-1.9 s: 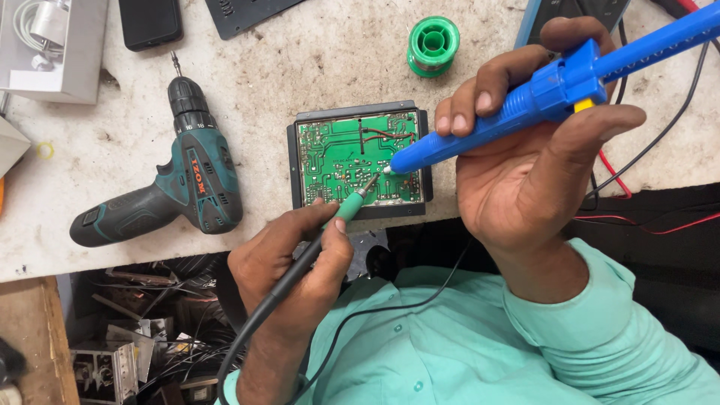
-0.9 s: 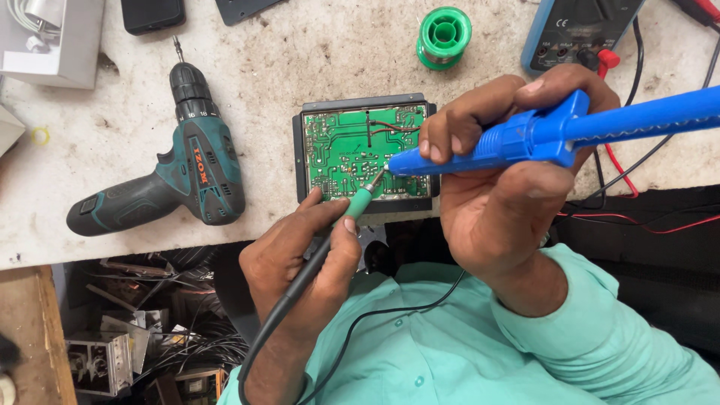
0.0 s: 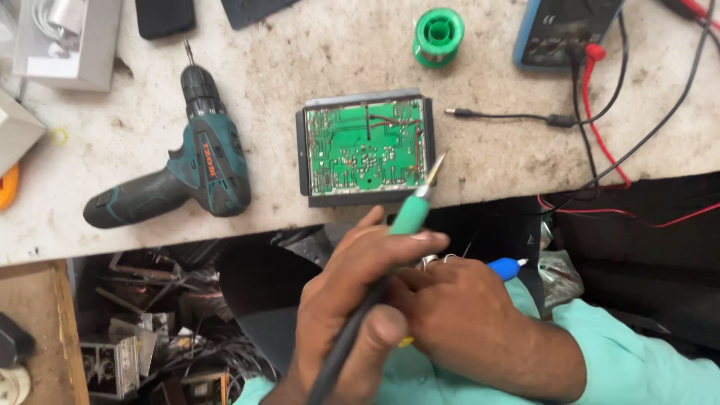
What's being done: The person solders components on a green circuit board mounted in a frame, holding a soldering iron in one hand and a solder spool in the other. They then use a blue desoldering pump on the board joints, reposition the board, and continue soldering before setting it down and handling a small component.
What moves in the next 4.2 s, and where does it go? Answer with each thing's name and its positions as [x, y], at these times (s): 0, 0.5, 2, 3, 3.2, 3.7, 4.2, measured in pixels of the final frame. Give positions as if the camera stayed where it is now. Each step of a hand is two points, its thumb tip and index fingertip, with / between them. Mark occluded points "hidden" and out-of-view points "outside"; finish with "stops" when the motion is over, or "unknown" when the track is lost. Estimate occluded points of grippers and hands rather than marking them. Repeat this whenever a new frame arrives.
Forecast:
soldering iron with green grip: [387, 268] [288, 212] [339, 214] hidden [327, 95] [228, 199] [319, 207]
blue desoldering pump: [439, 297] [680, 132] [559, 87] [385, 138] [459, 144] outside [559, 9]
left hand: [380, 317]/[396, 237] [290, 213]/[296, 182] [352, 209]/[344, 188] unknown
right hand: [404, 317]/[395, 291] [719, 183]/[631, 108] [619, 122]/[545, 66] [384, 147]/[404, 118] [372, 165]/[379, 148] [695, 38]/outside [624, 41]/outside

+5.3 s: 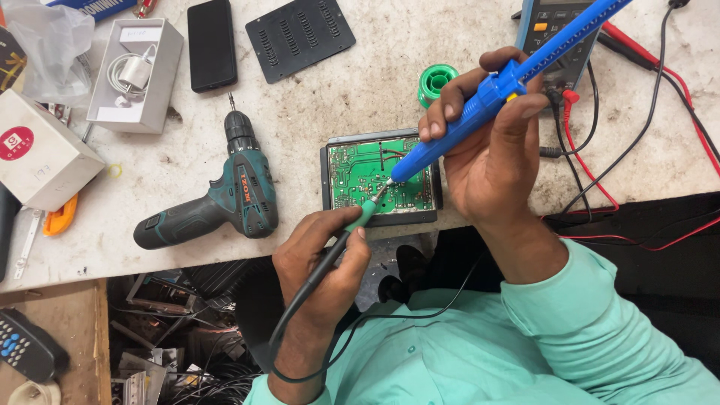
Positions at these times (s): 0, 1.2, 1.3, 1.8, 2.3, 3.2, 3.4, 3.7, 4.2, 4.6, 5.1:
soldering iron with green grip: [344, 237] [317, 267] [364, 258] [314, 237] [338, 238] [338, 238] [337, 239] [337, 240] [344, 242] [268, 242] [348, 258]
blue desoldering pump: [501, 88] [406, 299] [428, 293] [623, 108] [563, 93] [525, 95] [514, 98] [506, 102] [506, 117] [600, 133] [404, 324]
left hand: [358, 231]/[353, 208] [348, 314]/[339, 232] [385, 304]/[373, 230] [326, 229]/[319, 203] [354, 234]/[348, 213] [355, 233]/[348, 213] [354, 232]/[347, 213] [353, 232]/[345, 213] [360, 234]/[351, 214] [282, 242]/[269, 199] [346, 298]/[360, 227]
right hand: [542, 106]/[485, 75] [408, 292]/[406, 281] [395, 303]/[387, 288] [685, 159]/[577, 108] [622, 126]/[541, 89] [572, 129]/[503, 89] [562, 125]/[496, 84] [553, 126]/[490, 87] [529, 138]/[491, 112] [553, 162]/[538, 141] [395, 333]/[377, 306]

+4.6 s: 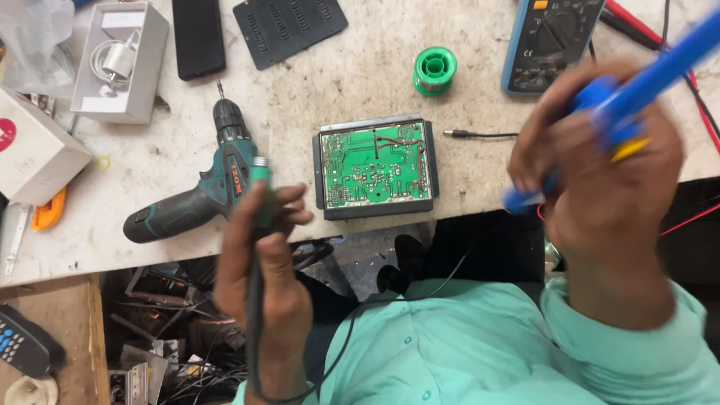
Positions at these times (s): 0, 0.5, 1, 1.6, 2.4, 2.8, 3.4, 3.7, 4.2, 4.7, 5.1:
soldering iron with green grip: [259, 234] [340, 250] [293, 232] [332, 229] [349, 242] [349, 242] [349, 243] [289, 238] [392, 275] [201, 262] [322, 230]
blue desoldering pump: [602, 116] [400, 314] [624, 115] [555, 77] [525, 86] [515, 91] [510, 107] [586, 102] [435, 289] [539, 173] [556, 86]
left hand: [273, 234]/[260, 190] [338, 291]/[352, 218] [296, 226]/[295, 201] [344, 224]/[338, 207] [359, 238]/[352, 219] [359, 237]/[352, 221] [361, 238]/[354, 219] [301, 227]/[291, 198] [394, 273]/[402, 241] [212, 248]/[220, 205] [336, 222]/[330, 205]
right hand: [552, 146]/[537, 125] [392, 322]/[374, 297] [650, 168]/[579, 109] [616, 102]/[529, 71] [577, 108]/[503, 78] [564, 112]/[496, 81] [533, 127]/[491, 99] [544, 122]/[528, 102] [409, 309]/[404, 299] [510, 222]/[504, 157] [616, 116]/[535, 80]

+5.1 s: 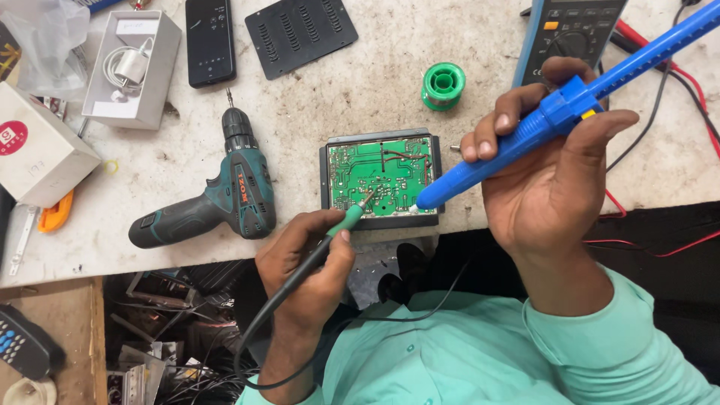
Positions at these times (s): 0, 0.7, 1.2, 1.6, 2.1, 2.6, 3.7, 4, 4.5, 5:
soldering iron with green grip: [326, 241] [334, 244] [340, 245] [341, 247] [342, 245] [342, 246] [345, 248] [339, 245] [306, 237] [363, 281]
blue desoldering pump: [566, 107] [567, 112] [550, 107] [526, 106] [498, 116] [413, 141] [503, 70] [516, 96] [553, 109] [513, 142]
left hand: [340, 233]/[335, 215] [346, 237]/[341, 216] [353, 241]/[345, 220] [355, 242]/[347, 220] [356, 240]/[349, 219] [357, 239]/[350, 217] [360, 238]/[350, 218] [353, 240]/[346, 218] [324, 228]/[321, 209] [369, 271]/[359, 236]
right hand: [626, 139]/[544, 99] [611, 153]/[547, 106] [594, 151]/[532, 99] [566, 143]/[508, 96] [530, 150]/[488, 90] [406, 187]/[406, 103] [563, 94]/[484, 50] [578, 121]/[500, 78] [619, 140]/[528, 100] [560, 152]/[495, 129]

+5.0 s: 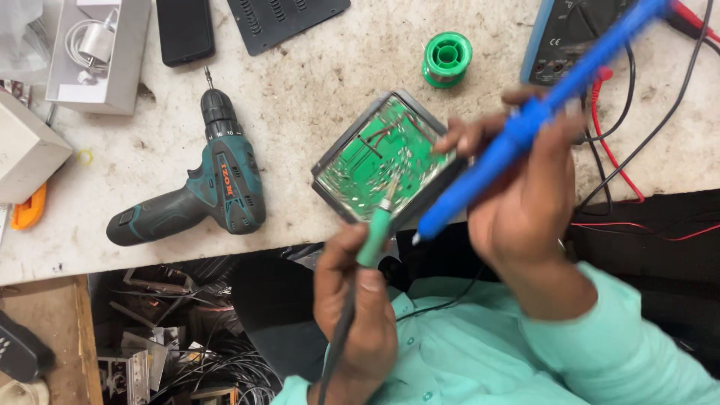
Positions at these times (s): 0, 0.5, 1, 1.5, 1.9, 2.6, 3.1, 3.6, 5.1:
soldering iron with green grip: [361, 273] [334, 223] [343, 224] [347, 227] [349, 226] [326, 225] [292, 252] [4, 289] [355, 228]
blue desoldering pump: [526, 121] [612, 55] [598, 49] [582, 49] [562, 68] [659, 55] [406, 299] [489, 235] [632, 76]
left hand: [368, 264]/[357, 226] [351, 211]/[347, 194] [355, 219]/[352, 198] [358, 223]/[356, 200] [361, 223]/[357, 201] [339, 217]/[327, 188] [319, 332]/[352, 230] [87, 287]/[104, 208] [368, 223]/[366, 203]
right hand: [582, 133]/[505, 106] [692, 98]/[579, 56] [681, 95]/[577, 51] [668, 96]/[569, 53] [640, 106]/[550, 65] [692, 61]/[592, 30] [414, 312]/[396, 278] [445, 277]/[466, 213] [677, 134]/[605, 75]

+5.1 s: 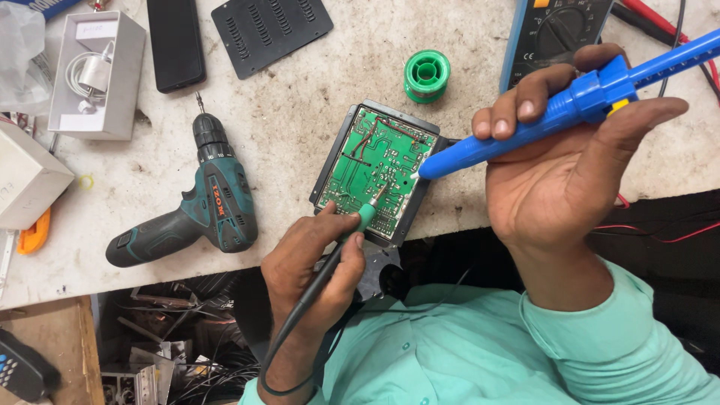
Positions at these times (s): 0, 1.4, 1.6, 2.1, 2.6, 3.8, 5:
soldering iron with green grip: [344, 243] [351, 245] [352, 245] [164, 286] [157, 341] [335, 241] [340, 246]
blue desoldering pump: [600, 90] [545, 112] [537, 116] [447, 271] [416, 312] [582, 88] [540, 117]
left hand: [357, 237]/[354, 218] [364, 241]/[359, 221] [363, 240]/[359, 221] [174, 351]/[222, 232] [189, 364]/[261, 264] [348, 228]/[350, 207] [353, 235]/[355, 213]
right hand: [644, 146]/[575, 88] [586, 154]/[518, 109] [568, 153]/[514, 115] [444, 277]/[446, 250] [418, 314]/[406, 289] [637, 145]/[560, 94] [543, 176]/[501, 127]

